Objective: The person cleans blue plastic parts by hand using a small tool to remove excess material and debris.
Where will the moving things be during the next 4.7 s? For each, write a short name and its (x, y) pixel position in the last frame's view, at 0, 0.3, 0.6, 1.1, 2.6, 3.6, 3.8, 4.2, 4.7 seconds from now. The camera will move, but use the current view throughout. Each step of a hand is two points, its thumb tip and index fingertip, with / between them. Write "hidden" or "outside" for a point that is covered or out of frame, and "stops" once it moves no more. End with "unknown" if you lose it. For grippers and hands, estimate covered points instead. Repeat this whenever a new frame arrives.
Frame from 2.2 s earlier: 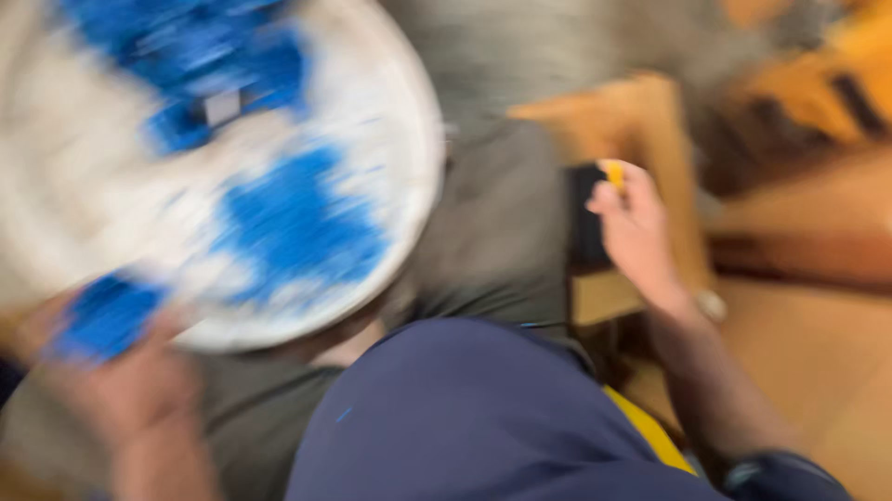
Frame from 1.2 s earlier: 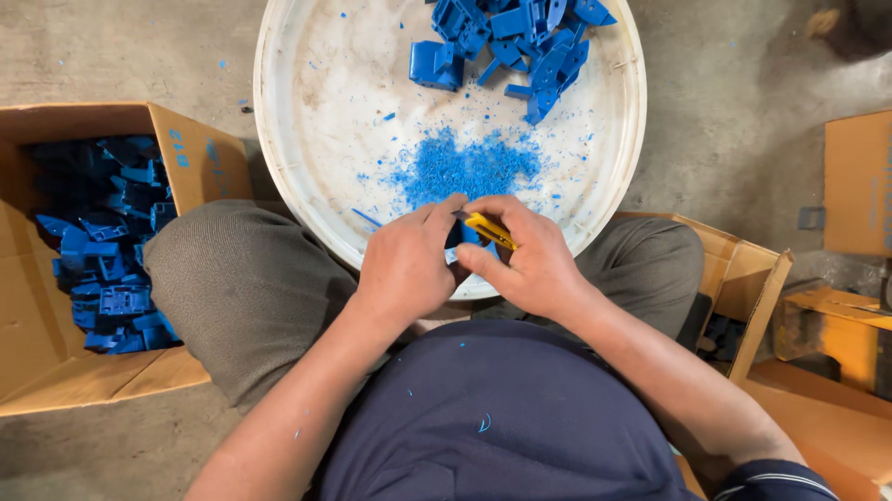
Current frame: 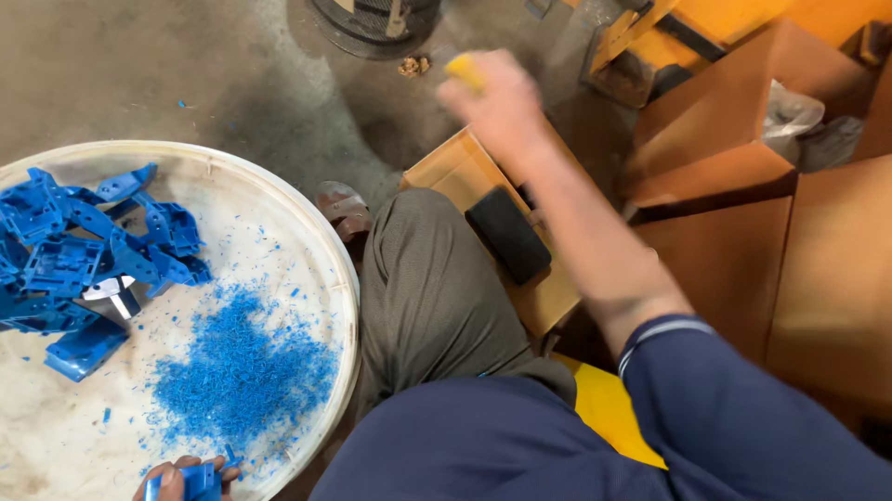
yellow utility knife: (467, 72) (549, 137) (522, 141) (513, 111) (226, 461) (235, 440) (247, 442) (235, 431) (246, 427)
blue plastic part: (192, 484) (188, 488) (195, 474) hidden (218, 479) outside outside (195, 467) (226, 450)
cardboard box with folded flaps: (499, 223) (510, 199) (489, 207) (493, 213) (471, 199) stops
left hand: (178, 463)/(181, 460) (165, 470)/(167, 467) (188, 461)/(178, 456) (135, 476)/(165, 464) (171, 464)/(206, 457) outside/(130, 498) outside/(134, 498) (130, 486)/(174, 466) (159, 461)/(195, 442)
right hand: (450, 97)/(460, 75) (519, 153)/(549, 123) (491, 166)/(518, 127) (504, 124)/(520, 84) outside/(240, 455) (225, 487)/(258, 439) (232, 475)/(274, 438) (229, 484)/(252, 432) (232, 468)/(258, 423)

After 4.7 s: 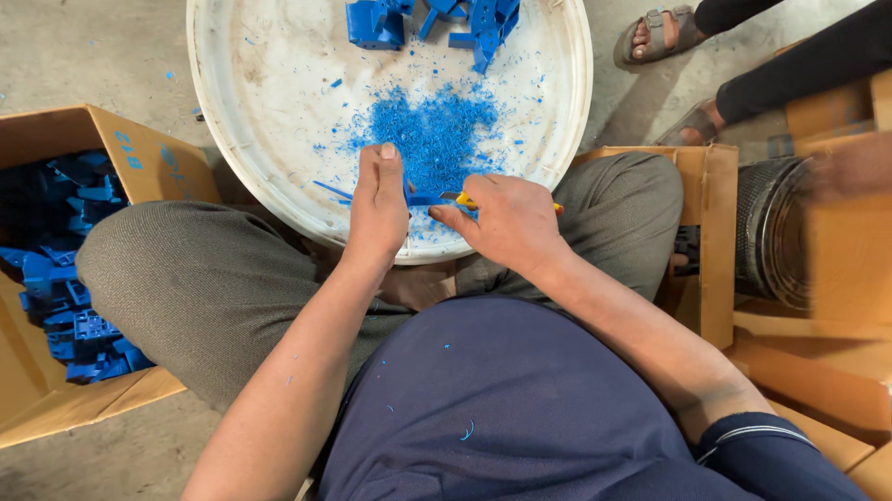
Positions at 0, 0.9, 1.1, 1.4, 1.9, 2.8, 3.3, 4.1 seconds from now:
yellow utility knife: (471, 202) (475, 198) (465, 209) (524, 159) (508, 148) (540, 110) (493, 137) (467, 174)
blue plastic part: (418, 198) (416, 206) (408, 215) (78, 252) hidden hidden hidden hidden
blue plastic part: (375, 25) (375, 25) (375, 25) (375, 25) (375, 25) (501, 122) (456, 145) (444, 182)
left hand: (386, 150)/(401, 166) (383, 157)/(412, 170) (379, 156)/(411, 170) (44, 233)/(8, 230) (397, 37)/(359, 11) (493, 85)/(482, 112) (448, 131)/(454, 125) (448, 141)/(441, 149)
right hand: (433, 216)/(475, 209) (440, 224)/(450, 191) (433, 225)/(435, 208) (499, 167)/(497, 156) (511, 162)/(498, 139) (511, 121)/(517, 106) (513, 164)/(494, 137) (433, 225)/(466, 175)

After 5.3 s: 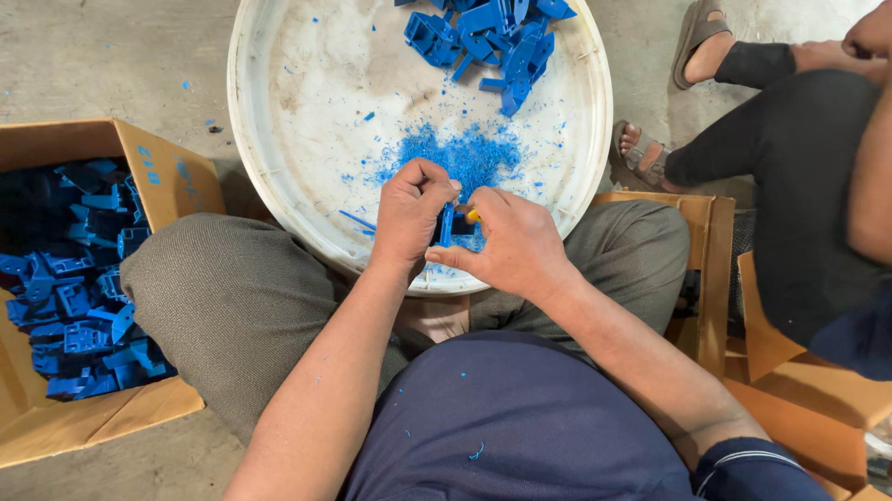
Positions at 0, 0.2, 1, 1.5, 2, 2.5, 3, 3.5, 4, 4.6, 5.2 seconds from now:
yellow utility knife: (474, 216) (472, 220) (470, 218) (466, 231) (466, 227) (468, 230) (468, 240) (500, 207) (490, 197) (479, 205) (475, 223)
left hand: (455, 185)/(448, 188) (455, 187)/(447, 189) (451, 185)/(443, 189) (452, 186)/(442, 190) (446, 184)/(436, 189) (443, 185)/(437, 187) (443, 183)/(436, 186) (440, 163)/(452, 197) (431, 165)/(447, 188) (435, 166)/(441, 195) (439, 167)/(441, 200)
right hand: (430, 262)/(474, 216) (430, 260)/(471, 218) (428, 258)/(467, 218) (426, 254)/(465, 236) (427, 252)/(470, 231) (427, 251)/(467, 234) (426, 250)/(472, 245) (471, 209)/(485, 211) (447, 236)/(485, 196) (437, 252)/(478, 207) (440, 243)/(480, 228)

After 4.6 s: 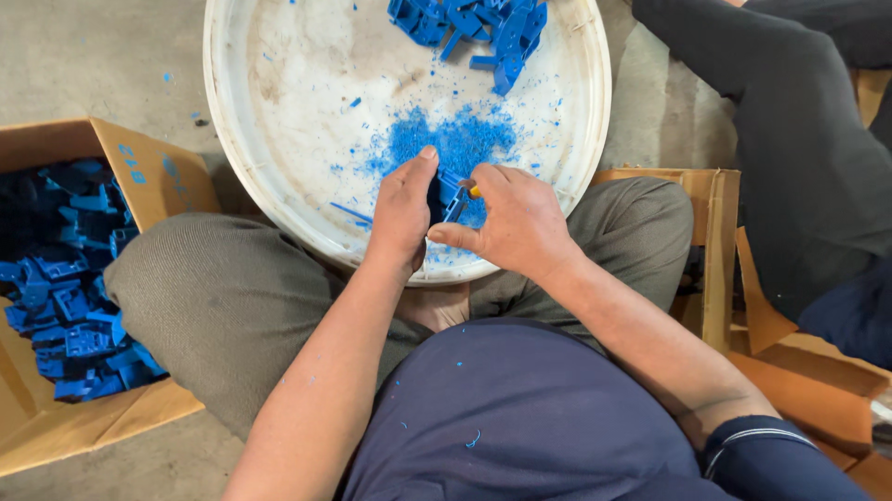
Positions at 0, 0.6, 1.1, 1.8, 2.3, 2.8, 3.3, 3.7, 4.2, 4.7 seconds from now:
yellow utility knife: (474, 191) (471, 210) (484, 195) (472, 214) hidden hidden hidden hidden (486, 186) (471, 194)
blue plastic part: (446, 199) (446, 198) (444, 190) (443, 193) (430, 206) (431, 208) (431, 208) (433, 207) (432, 196) (439, 204)
left hand: (428, 152)/(436, 182) (432, 153)/(437, 187) (434, 170)/(431, 176) (441, 168)/(432, 178) (418, 147)/(415, 180) (422, 148)/(414, 184) (424, 149)/(414, 184) (422, 148)/(411, 189) (437, 155)/(429, 174) (437, 155)/(430, 185)
right hand: (432, 241)/(473, 192) (436, 232)/(478, 214) (446, 214)/(480, 200) (442, 222)/(476, 225) (453, 217)/(447, 207) (445, 219)/(444, 211) (443, 220)/(446, 212) (445, 214)/(447, 206) (463, 198)/(466, 173) (431, 245)/(465, 193)

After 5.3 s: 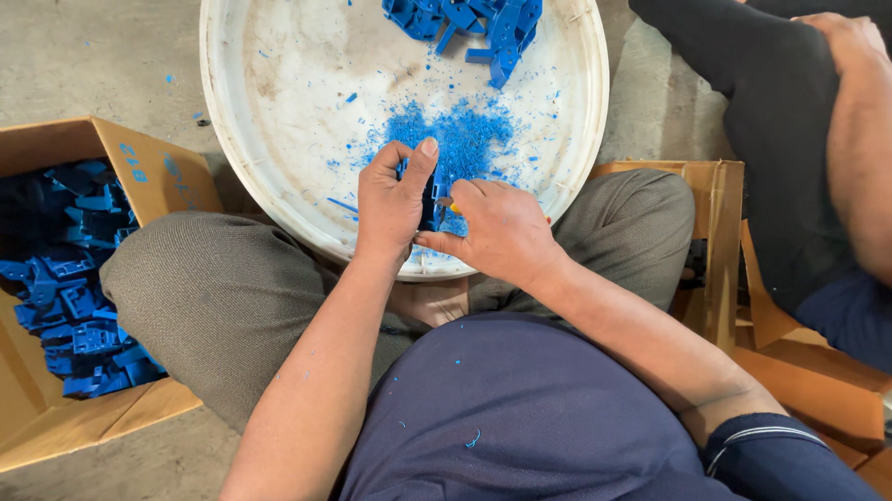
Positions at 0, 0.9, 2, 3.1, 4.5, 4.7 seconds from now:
yellow utility knife: (457, 207) (458, 211) (462, 189) (475, 200) hidden (447, 169)
left hand: (431, 146)/(424, 179) (425, 137)/(420, 173) (419, 134)/(416, 157) (418, 136)/(414, 161) (424, 142)/(426, 169) (426, 146)/(426, 169)
right hand: (421, 242)/(461, 211) (418, 235)/(462, 214) (428, 218)/(462, 188) (435, 227)/(464, 211) (467, 164)/(478, 166) (456, 168)/(473, 171)

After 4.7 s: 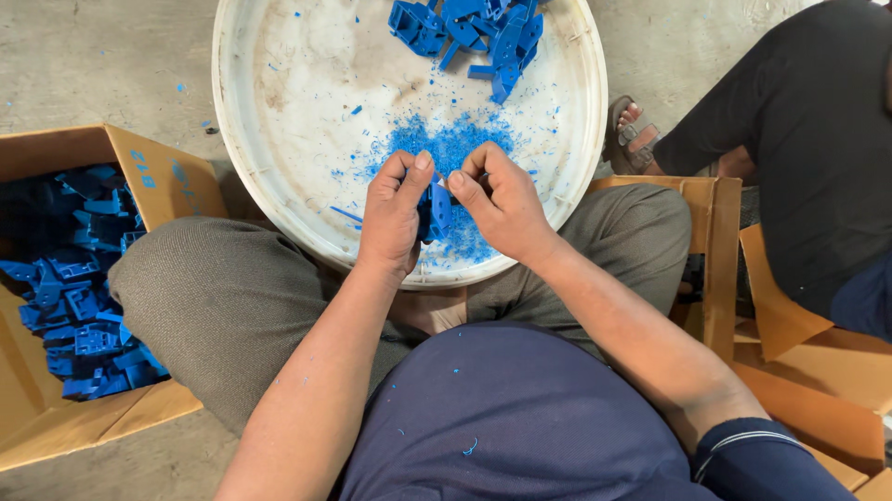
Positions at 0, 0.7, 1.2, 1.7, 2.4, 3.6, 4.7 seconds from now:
yellow utility knife: (445, 181) (477, 213) (468, 207) (459, 219) (465, 214) (470, 202) (477, 215)
blue plastic part: (436, 209) (432, 206) (418, 195) (425, 201) (432, 195) (439, 216) (435, 204)
left hand: (425, 158)/(423, 181) (413, 155)/(420, 172) (369, 153)/(405, 171) (376, 155)/(414, 173) (404, 152)/(414, 149) (434, 168)/(423, 179) (422, 161)/(416, 168)
right hand: (454, 180)/(470, 183) (438, 245)/(463, 206) (431, 241)/(457, 205) (428, 240)/(462, 222) (432, 226)/(461, 224) (431, 258)/(467, 201) (447, 225)/(461, 217)

